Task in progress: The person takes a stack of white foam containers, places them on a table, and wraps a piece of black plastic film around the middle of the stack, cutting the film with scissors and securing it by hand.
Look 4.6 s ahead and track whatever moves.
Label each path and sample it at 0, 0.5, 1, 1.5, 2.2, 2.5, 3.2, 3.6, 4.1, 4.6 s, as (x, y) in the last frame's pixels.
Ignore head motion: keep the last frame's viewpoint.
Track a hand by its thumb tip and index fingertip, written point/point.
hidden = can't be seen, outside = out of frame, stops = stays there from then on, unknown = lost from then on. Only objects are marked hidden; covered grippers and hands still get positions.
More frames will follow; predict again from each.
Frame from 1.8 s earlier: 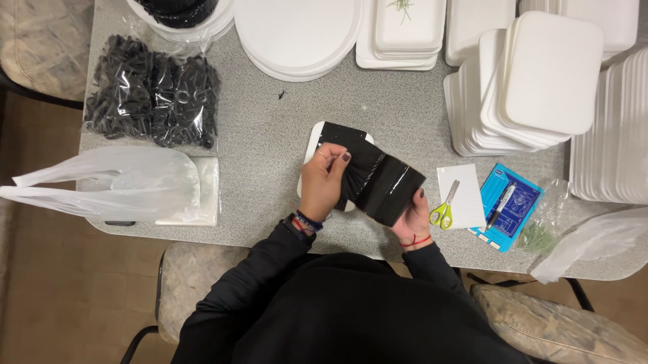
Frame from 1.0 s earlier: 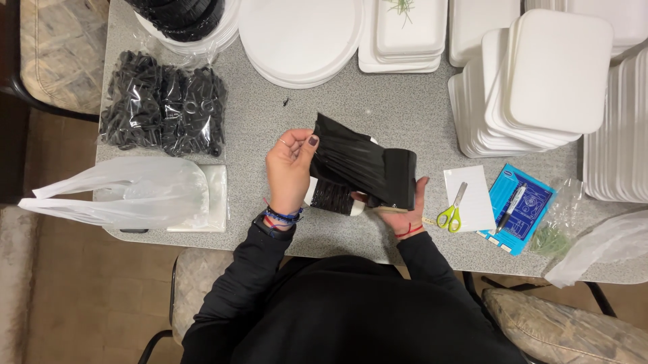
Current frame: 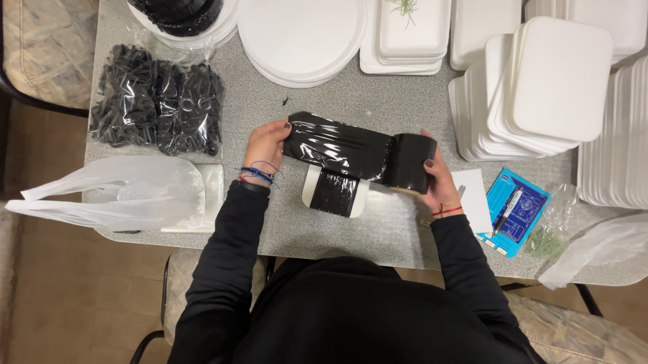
roll of black plastic film: (411, 163) (395, 159) (396, 158) (394, 167) (394, 163) (399, 161) stops
left hand: (287, 126)/(291, 120) (287, 122)/(286, 121) (269, 119)/(270, 120) (258, 117)/(260, 118) (272, 116)/(270, 121) (276, 117)/(274, 122) (276, 119)/(274, 125) (276, 120)/(269, 124) (342, 152)/(321, 125) (333, 148)/(320, 129)
right hand: (429, 161)/(421, 136) (394, 154)/(406, 134) (401, 156)/(405, 128) (411, 162)/(399, 135) (402, 156)/(404, 138) (398, 153)/(412, 137) stops

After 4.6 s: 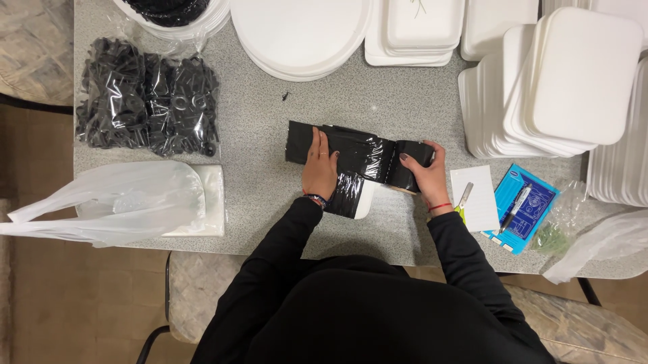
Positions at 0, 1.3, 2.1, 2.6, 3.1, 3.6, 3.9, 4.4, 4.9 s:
left hand: (336, 153)/(322, 132) (334, 152)/(320, 128) (334, 151)/(332, 129) (336, 151)/(319, 122) (333, 145)/(319, 129) (336, 141)/(332, 129) (341, 139)/(331, 114) (344, 137)/(336, 113) (349, 147)/(346, 138)
right hand: (403, 157)/(425, 141) (404, 165)/(390, 141) (367, 180)/(378, 152) (362, 181)/(381, 140) (365, 181)/(383, 140) (369, 180)/(387, 139) (370, 180)/(389, 140) (370, 180)/(390, 139) (386, 170)/(405, 136)

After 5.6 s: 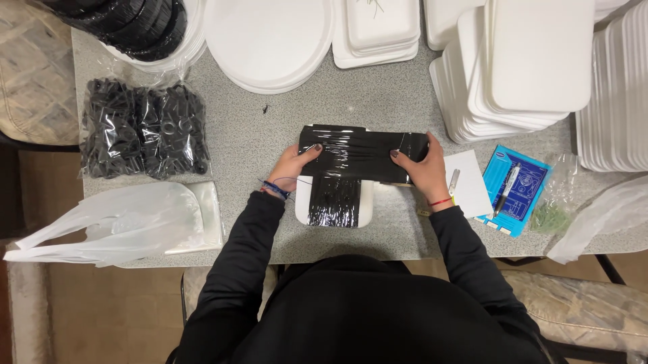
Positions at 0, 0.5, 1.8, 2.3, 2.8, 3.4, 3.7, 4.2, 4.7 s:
roll of black plastic film: (410, 159) (395, 156) (392, 162) (385, 159) hidden hidden hidden (374, 149) (375, 152)
white foam container stack banded with black film: (335, 175) (337, 179) (336, 184) (338, 184) (353, 182) (354, 182) (354, 176) (337, 169) (329, 170)
left hand: (318, 147)/(323, 147) (302, 145)/(318, 150) (292, 144)/(324, 141) (293, 142)/(326, 141) (313, 140)/(334, 141) (327, 144)/(313, 124) (325, 139)/(324, 129) (360, 161)/(324, 124) (331, 160)/(330, 147)
right hand: (394, 154)/(431, 132) (386, 151)/(392, 135) (395, 165)/(390, 120) (384, 157)/(374, 141) (376, 151)/(364, 141) (368, 158)/(364, 140) (363, 155)/(368, 128) (355, 154)/(393, 127) (378, 151)/(375, 134)

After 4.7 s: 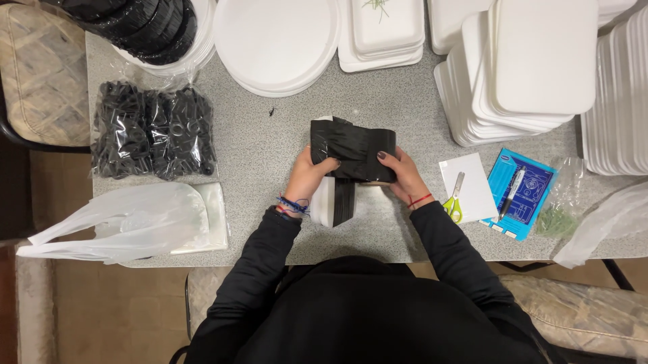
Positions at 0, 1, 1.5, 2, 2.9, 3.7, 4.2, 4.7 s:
roll of black plastic film: (379, 156) (387, 144) (384, 147) (390, 147) (389, 147) (387, 153) (392, 157) (407, 157)
left hand: (335, 162)/(334, 150) (321, 161)/(322, 154) (321, 161)/(323, 155) (319, 165)/(321, 157) (321, 173)/(325, 161) (318, 175)/(324, 164) (310, 174)/(316, 162) (302, 175)/(310, 164)
right hand: (382, 154)/(379, 138) (373, 143)/(400, 102) (371, 147)/(395, 108) (371, 147)/(401, 107) (373, 150)/(403, 106) (372, 156)/(401, 117) (395, 154)/(407, 123) (409, 156)/(407, 121)

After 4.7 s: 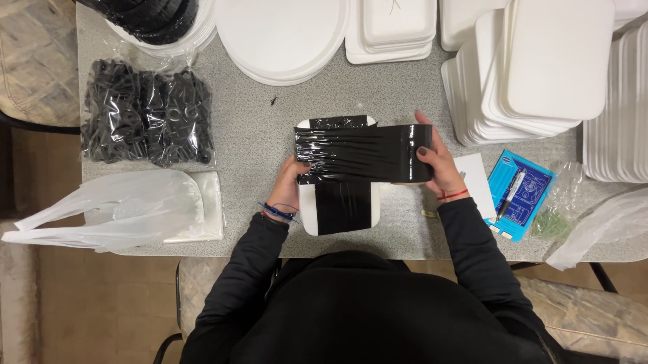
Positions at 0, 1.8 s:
white foam container stack banded with black film: (338, 175) (366, 170)
left hand: (304, 167)/(313, 156) (330, 140)/(322, 116)

